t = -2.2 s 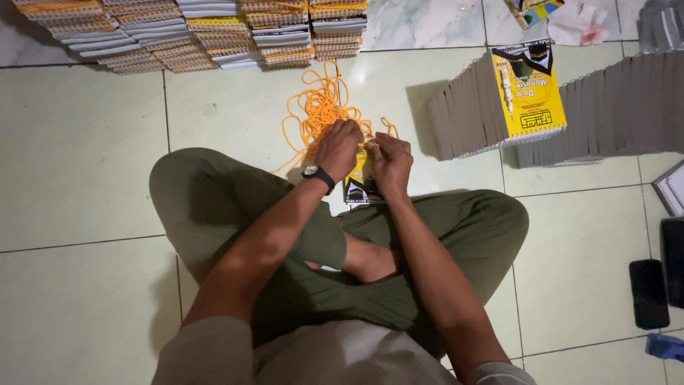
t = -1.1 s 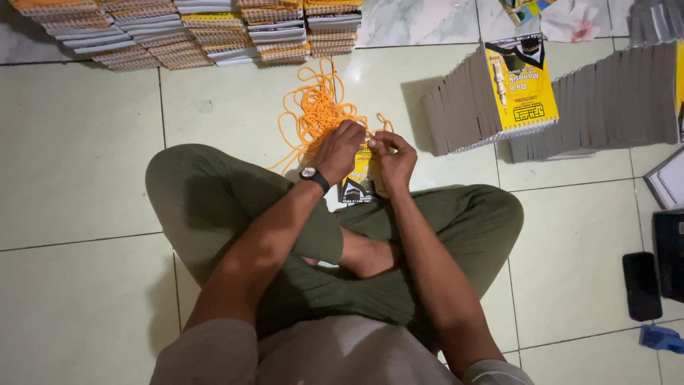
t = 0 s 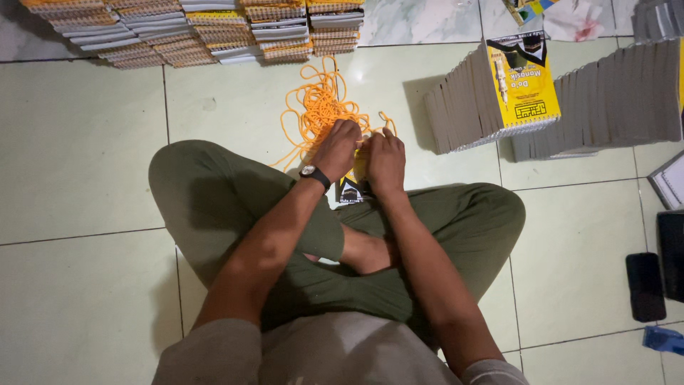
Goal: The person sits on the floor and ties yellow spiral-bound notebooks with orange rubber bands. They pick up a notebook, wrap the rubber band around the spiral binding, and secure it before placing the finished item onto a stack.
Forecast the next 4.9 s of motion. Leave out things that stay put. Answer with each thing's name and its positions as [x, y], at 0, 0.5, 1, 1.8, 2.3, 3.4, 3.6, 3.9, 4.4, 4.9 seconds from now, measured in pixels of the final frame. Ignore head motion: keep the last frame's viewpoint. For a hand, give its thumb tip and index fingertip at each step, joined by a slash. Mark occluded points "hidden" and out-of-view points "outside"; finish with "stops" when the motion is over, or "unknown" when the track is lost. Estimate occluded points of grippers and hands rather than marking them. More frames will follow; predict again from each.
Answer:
yellow spiral notebook: [355, 174] [357, 174] [355, 175] [356, 176] [351, 167] outside outside outside outside outside
left hand: [360, 145]/[358, 143] [364, 149]/[364, 144] [363, 147]/[362, 145] [365, 146]/[366, 135] [363, 126]/[346, 107] [325, 85]/[327, 84] [331, 93]/[332, 92] [340, 96]/[340, 96] [341, 99]/[341, 102] [342, 103]/[342, 105]
right hand: [368, 144]/[373, 144] [374, 138]/[378, 142] [368, 143]/[368, 143] [369, 157]/[368, 142] [377, 141]/[386, 117] outside outside outside outside outside

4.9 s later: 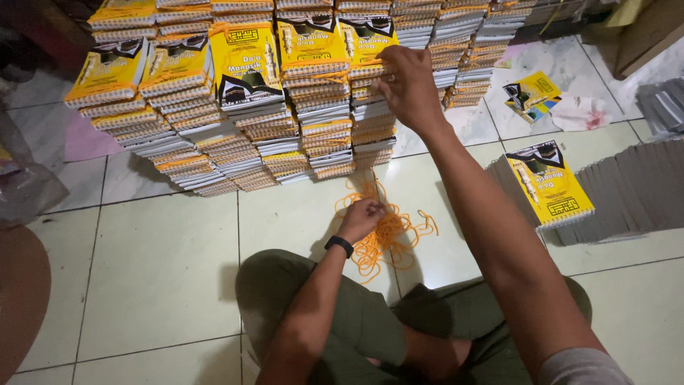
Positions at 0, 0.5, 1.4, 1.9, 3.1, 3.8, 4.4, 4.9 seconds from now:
yellow spiral notebook: [549, 183] [549, 183] [510, 203] [374, 205] [339, 212] [369, 236] [358, 232] [374, 240]
orange cord loop: hidden hidden hidden hidden [437, 222] [424, 222] [427, 235] [412, 232]
left hand: [383, 210]/[383, 211] [384, 212]/[383, 210] [412, 230]/[401, 199] [371, 205]/[358, 192] [326, 193]/[337, 192] [370, 217]/[369, 215] [355, 210]/[369, 207] [377, 222]/[377, 222]
right hand: [373, 84]/[379, 57] [380, 90]/[384, 58] [520, 225]/[531, 209] [408, 246]/[412, 236] [469, 227]/[467, 230] [442, 223]/[441, 224] [443, 242]/[439, 227] [410, 234]/[410, 229]

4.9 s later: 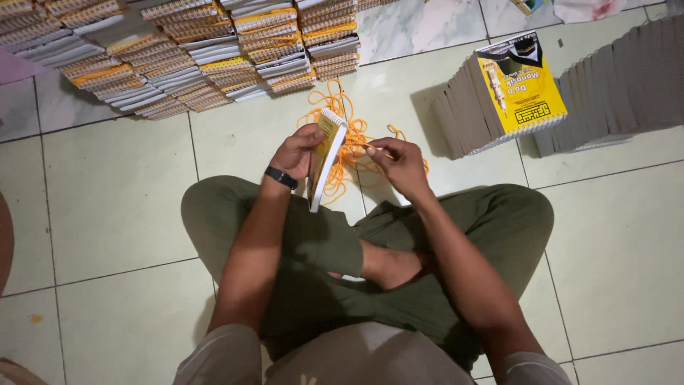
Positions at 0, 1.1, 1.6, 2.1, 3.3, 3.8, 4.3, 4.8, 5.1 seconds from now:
yellow spiral notebook: [325, 158] [341, 155] [344, 158] [345, 158] [346, 163] [348, 164] [346, 166] stops
orange cord loop: [369, 149] [390, 140] [388, 140] [384, 151] [386, 149] [391, 145] [389, 144] [385, 146] [379, 147]
left hand: [328, 138]/[328, 139] [342, 134]/[350, 128] [345, 137]/[351, 131] [348, 138]/[354, 132] [354, 144]/[358, 136] [355, 145]/[360, 138] stops
right hand: [367, 151]/[367, 145] [398, 135]/[395, 133] [398, 136]/[396, 135] [384, 146]/[385, 147] [396, 143]/[396, 121] [400, 139]/[406, 120] [383, 145]/[390, 124] [373, 152]/[391, 117] [358, 159]/[377, 119]

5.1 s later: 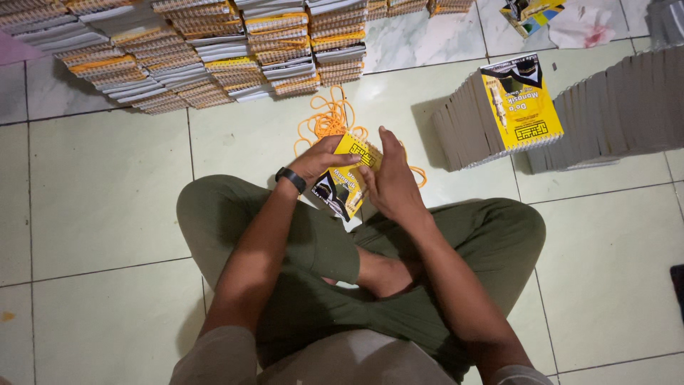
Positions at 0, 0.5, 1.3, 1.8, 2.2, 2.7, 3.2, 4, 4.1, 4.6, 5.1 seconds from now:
yellow spiral notebook: [347, 178] [346, 176] [349, 172] [348, 172] [346, 171] [348, 170] [345, 174] [328, 187] stops
orange cord loop: [383, 157] [383, 155] [394, 152] [390, 152] [386, 158] [386, 162] [382, 157] [358, 141] [365, 147] [355, 158] [351, 152]
left hand: [362, 157]/[365, 150] [362, 155]/[364, 148] [360, 156]/[363, 148] [360, 155]/[364, 147] [360, 148]/[362, 143] [358, 149]/[360, 143] [356, 139]/[363, 139] [305, 103]/[318, 103] [317, 107]/[331, 103] [360, 146]/[368, 140] [352, 132]/[357, 134]
right hand: [361, 167]/[383, 130] [378, 172]/[385, 132] [393, 158]/[403, 137] [396, 152]/[391, 142] [377, 162]/[394, 134] [396, 160]/[399, 136] [380, 158]/[386, 134] [400, 165]/[389, 144] [413, 152]/[402, 148] [366, 152]/[357, 143] [354, 162]/[357, 177]

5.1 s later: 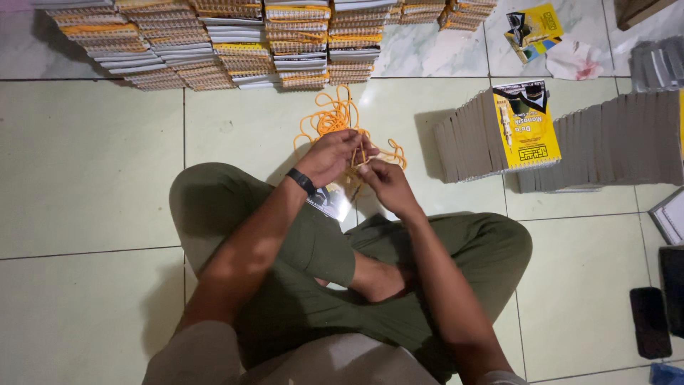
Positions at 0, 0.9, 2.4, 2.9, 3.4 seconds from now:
left hand: [362, 135]/[367, 138] [298, 93]/[304, 89] [375, 141]/[375, 142] [367, 135]/[369, 137] [368, 135]/[370, 137]
right hand: [361, 167]/[362, 181] [409, 198]/[417, 190] [371, 176]/[374, 182] [371, 181]/[376, 188] [373, 182]/[381, 190]

